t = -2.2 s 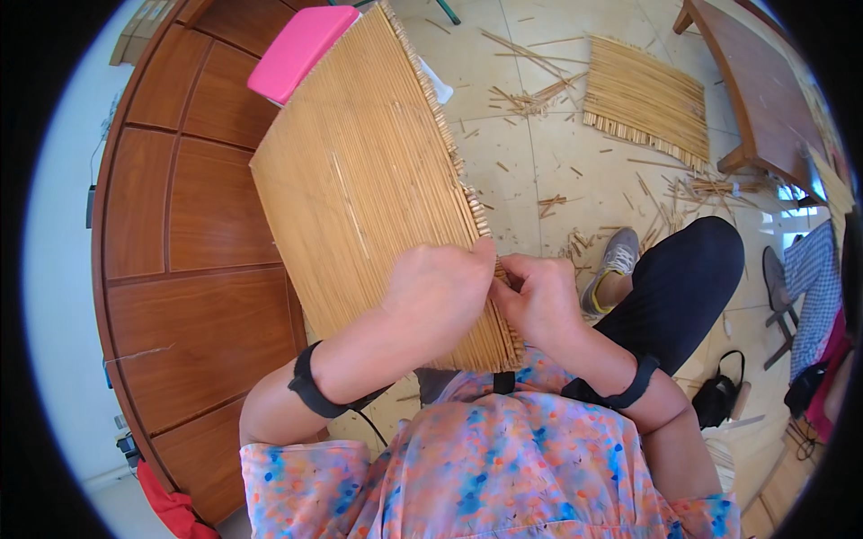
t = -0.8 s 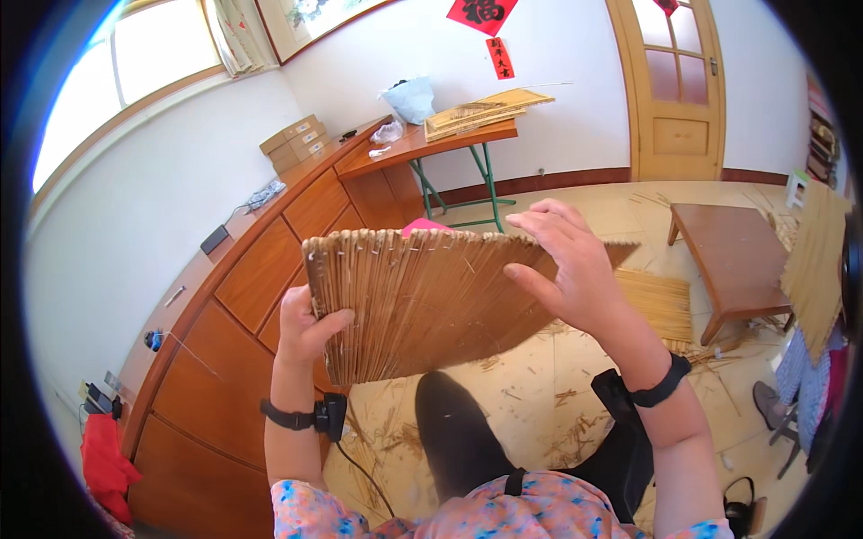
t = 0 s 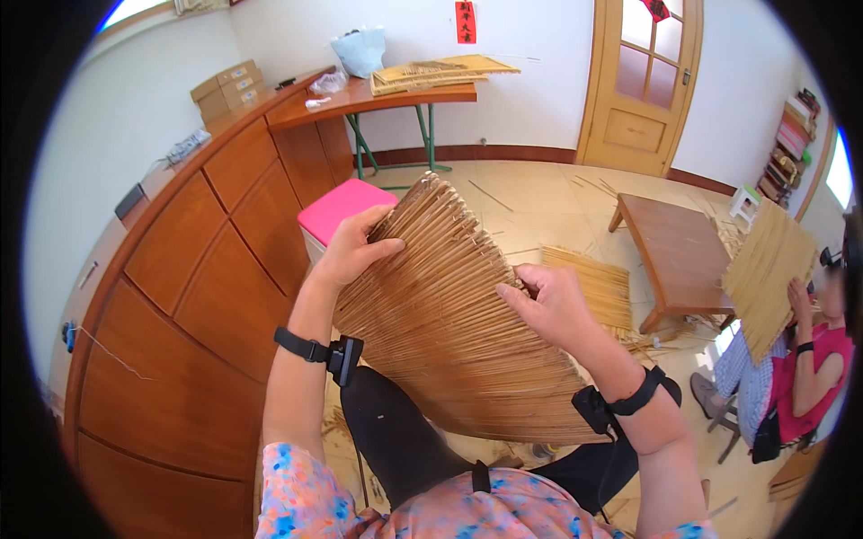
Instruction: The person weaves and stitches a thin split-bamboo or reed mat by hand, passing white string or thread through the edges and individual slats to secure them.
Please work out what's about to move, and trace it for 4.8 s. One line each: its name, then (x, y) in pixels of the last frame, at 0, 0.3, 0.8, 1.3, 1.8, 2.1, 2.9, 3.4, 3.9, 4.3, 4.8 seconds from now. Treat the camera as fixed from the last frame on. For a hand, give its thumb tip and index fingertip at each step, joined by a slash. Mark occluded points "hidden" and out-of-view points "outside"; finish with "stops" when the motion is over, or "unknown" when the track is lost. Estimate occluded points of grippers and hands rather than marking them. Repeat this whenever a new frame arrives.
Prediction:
large reed mat: (445, 330) (462, 345) (443, 323) (438, 322) (469, 325) (472, 328) (457, 327) (454, 323) stops
white string: hidden hidden hidden hidden (489, 294) (460, 300) (426, 336) (477, 310) stops
left hand: (401, 245)/(404, 212) (427, 272)/(429, 237) (486, 306)/(478, 296) (492, 315)/(484, 306) (459, 296)/(468, 291) (409, 297)/(417, 301) (271, 313)/(277, 314) (459, 329)/(461, 320) (460, 330)/(462, 324) stops
right hand: (500, 291)/(520, 297) (501, 316)/(522, 326) (494, 301)/(509, 316) (498, 301)/(507, 317) (522, 286)/(533, 305) (514, 287)/(528, 307) (500, 289)/(515, 305) (498, 295)/(514, 314) stops

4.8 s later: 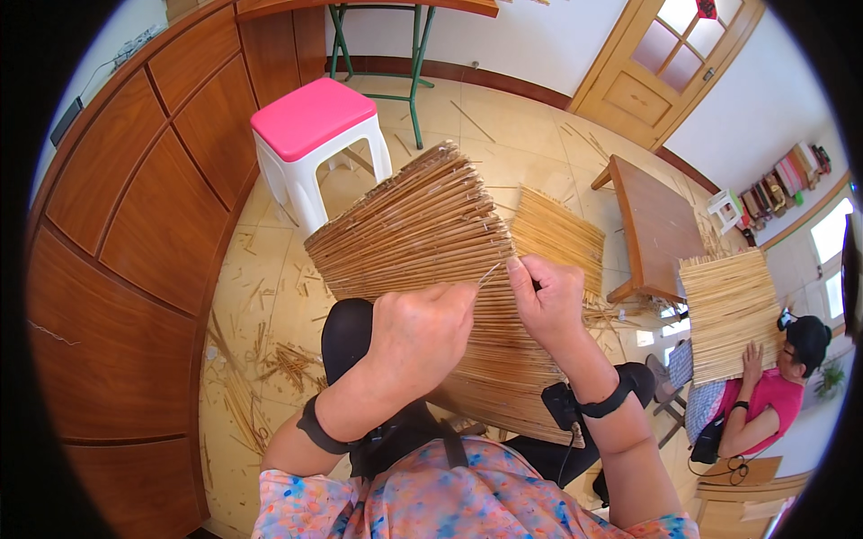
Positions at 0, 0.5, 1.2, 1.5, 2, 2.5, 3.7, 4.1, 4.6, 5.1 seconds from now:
large reed mat: (445, 280) (444, 279) (382, 311) (319, 361) (309, 379) (309, 383) (308, 388) (311, 385) stops
white string: (488, 275) (487, 274) (395, 350) hidden hidden hidden hidden hidden hidden hidden
sewing needle: (485, 278) (485, 277) (392, 339) hidden hidden hidden hidden hidden hidden hidden
left hand: (468, 300)/(466, 299) (465, 302)/(466, 294) (363, 363)/(373, 346) (300, 440)/(310, 430) (283, 482)/(288, 475) (285, 482)/(290, 478) (290, 489)/(293, 481) (291, 489)/(299, 475) (295, 474)/(300, 469) (286, 473)/(288, 468)
right hand: (508, 259)/(522, 283) (507, 259)/(522, 284) (434, 356)/(436, 338) (399, 450)/(373, 405) (377, 484)/(345, 439) (376, 491)/(348, 442) (375, 485)/(349, 441) (374, 483)/(348, 439) (374, 480)/(348, 434) (371, 475)/(343, 431)

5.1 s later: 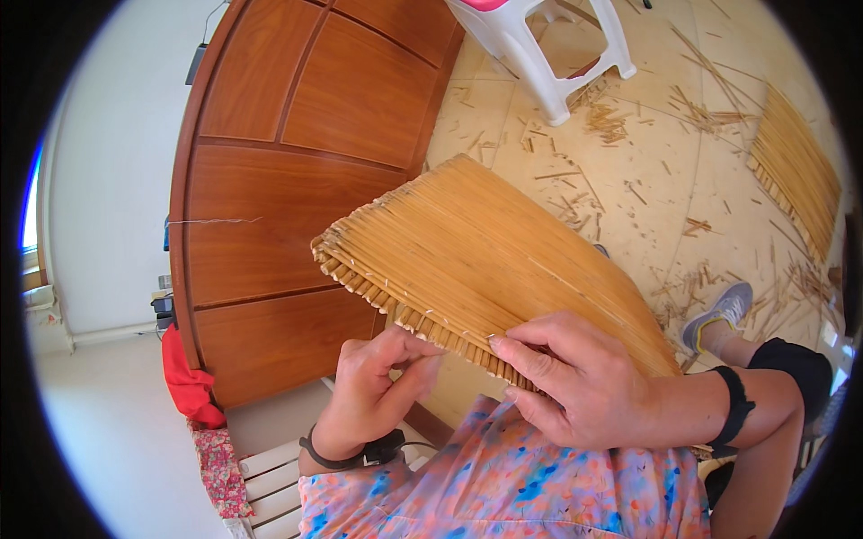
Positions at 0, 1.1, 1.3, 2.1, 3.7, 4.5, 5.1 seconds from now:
large reed mat: (488, 269) (491, 257) (494, 253) (363, 133) (604, 188) (585, 122) (608, 123)
left hand: (432, 360)/(435, 356) (376, 228)/(319, 169) (417, 195)/(414, 149) (253, 292)/(234, 290) (664, 294)/(665, 286) (684, 285)/(685, 281) (667, 266)/(667, 259)
right hand: (513, 397)/(504, 342) (543, 349)/(521, 307) (560, 350)/(541, 304) (610, 371)/(506, 385) (676, 250)/(675, 266) (703, 217)/(690, 216) (671, 231)/(667, 212)

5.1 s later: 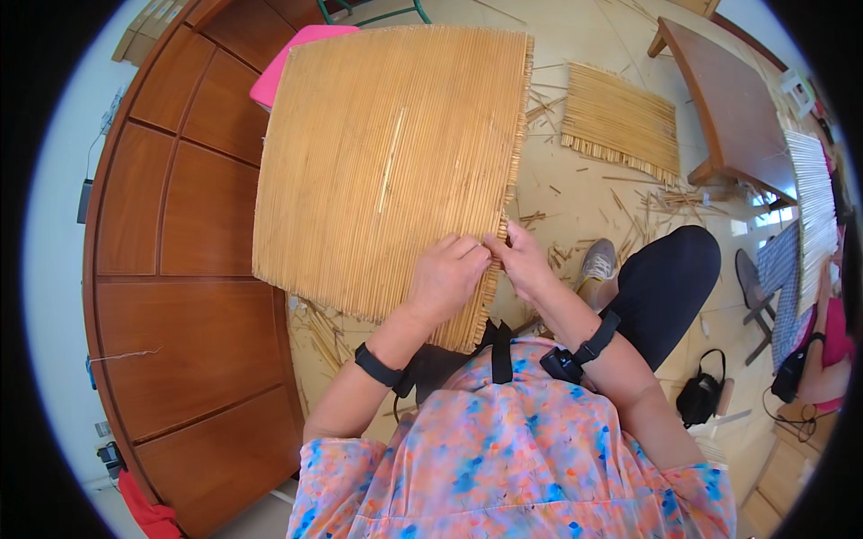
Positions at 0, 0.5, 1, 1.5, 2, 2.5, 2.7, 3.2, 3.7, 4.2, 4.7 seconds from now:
white string: hidden hidden hidden (428, 238) (432, 232) (443, 224) (446, 219) (451, 217) (480, 219) stops
left hand: (485, 262)/(481, 257) (437, 183)/(445, 192) unknown
right hand: (482, 234)/(476, 221) (477, 240)/(474, 230) (474, 244)/(476, 232) (478, 247)/(475, 230) (467, 278)/(483, 232) (459, 279)/(466, 246) (458, 281)/(461, 259) (451, 283)/(458, 281) (459, 282)/(463, 274) (462, 288)/(466, 281) (459, 290)/(459, 280)

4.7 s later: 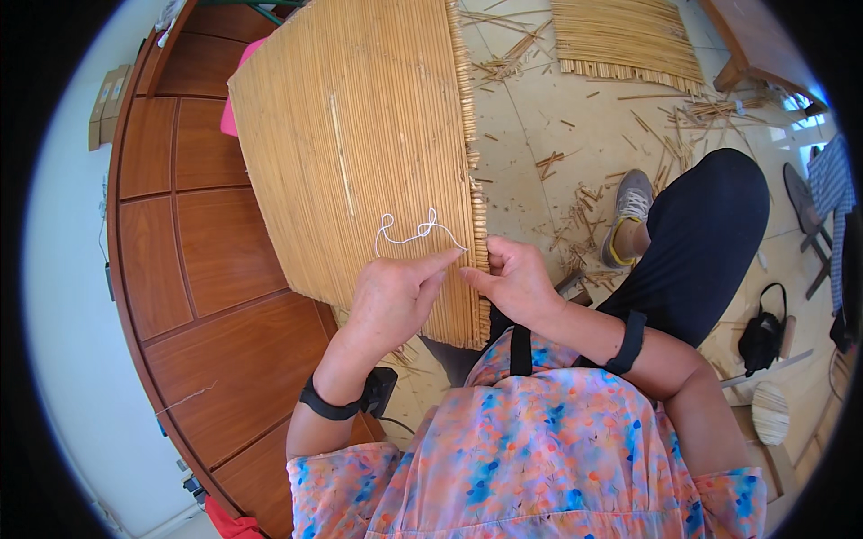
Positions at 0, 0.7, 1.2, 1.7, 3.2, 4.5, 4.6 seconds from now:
large reed mat: (361, 164) (358, 162) (355, 165) (347, 161) (502, 158) (461, 206) (467, 187)
white string: (415, 230) (415, 232) (413, 234) (408, 234) (547, 251) hidden hidden
sewing needle: hidden (450, 269) (446, 271) hidden hidden (409, 288) (420, 284)
left hand: (439, 277)/(454, 253) (437, 286)/(453, 259) (434, 290)/(450, 260) (406, 275)/(409, 273) (511, 264)/(515, 268) (419, 295)/(423, 292) (435, 292)/(439, 289)
right hand: (467, 272)/(466, 260) (463, 274)/(462, 262) (463, 277)/(462, 265) (452, 280)/(448, 264) (563, 275)/(586, 277) (494, 371)/(480, 292) (499, 363)/(495, 282)

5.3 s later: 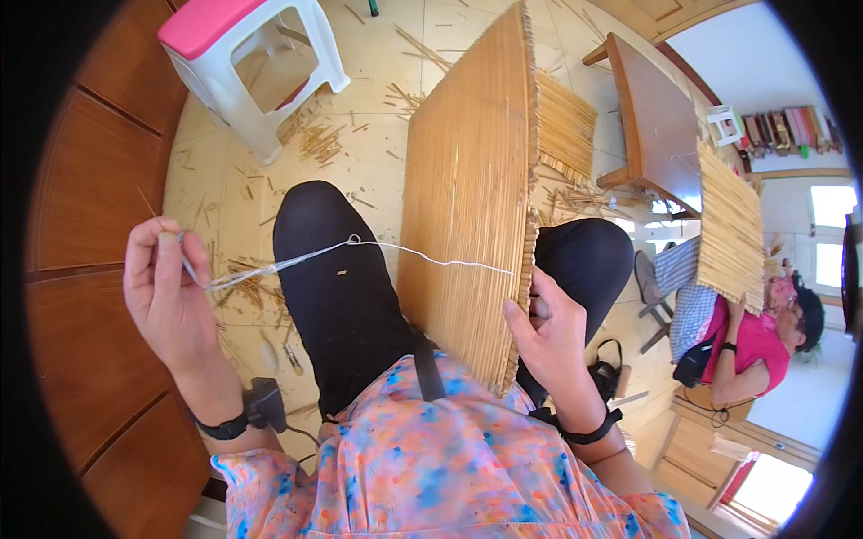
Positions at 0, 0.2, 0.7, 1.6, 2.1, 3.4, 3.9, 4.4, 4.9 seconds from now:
large reed mat: (472, 209) (474, 213) (464, 205) (459, 200) (455, 201) (397, 183) (389, 180) (401, 209) (421, 194)
white string: (353, 243) (392, 266) (370, 271) (374, 268) (370, 269) hidden hidden (381, 273) hidden
sewing needle: (150, 206) (247, 230) (490, 288) (491, 286) (485, 287) (339, 307) (341, 303) (386, 288) (424, 278)
left hand: (176, 238)/(182, 223) (319, 276)/(331, 263) (464, 298)/(476, 286) (466, 296)/(476, 285) (460, 298)/(470, 286) (319, 320)/(331, 302) (316, 310)/(333, 294) (348, 295)/(367, 282) (372, 301)/(399, 278)
right hand: (508, 306)/(523, 267) (515, 305)/(518, 278) (520, 312)/(524, 280) (513, 313)/(520, 275) (508, 312)/(516, 275) (416, 310)/(399, 279) (413, 319)/(397, 282) (431, 333)/(419, 280) (465, 336)/(455, 272)

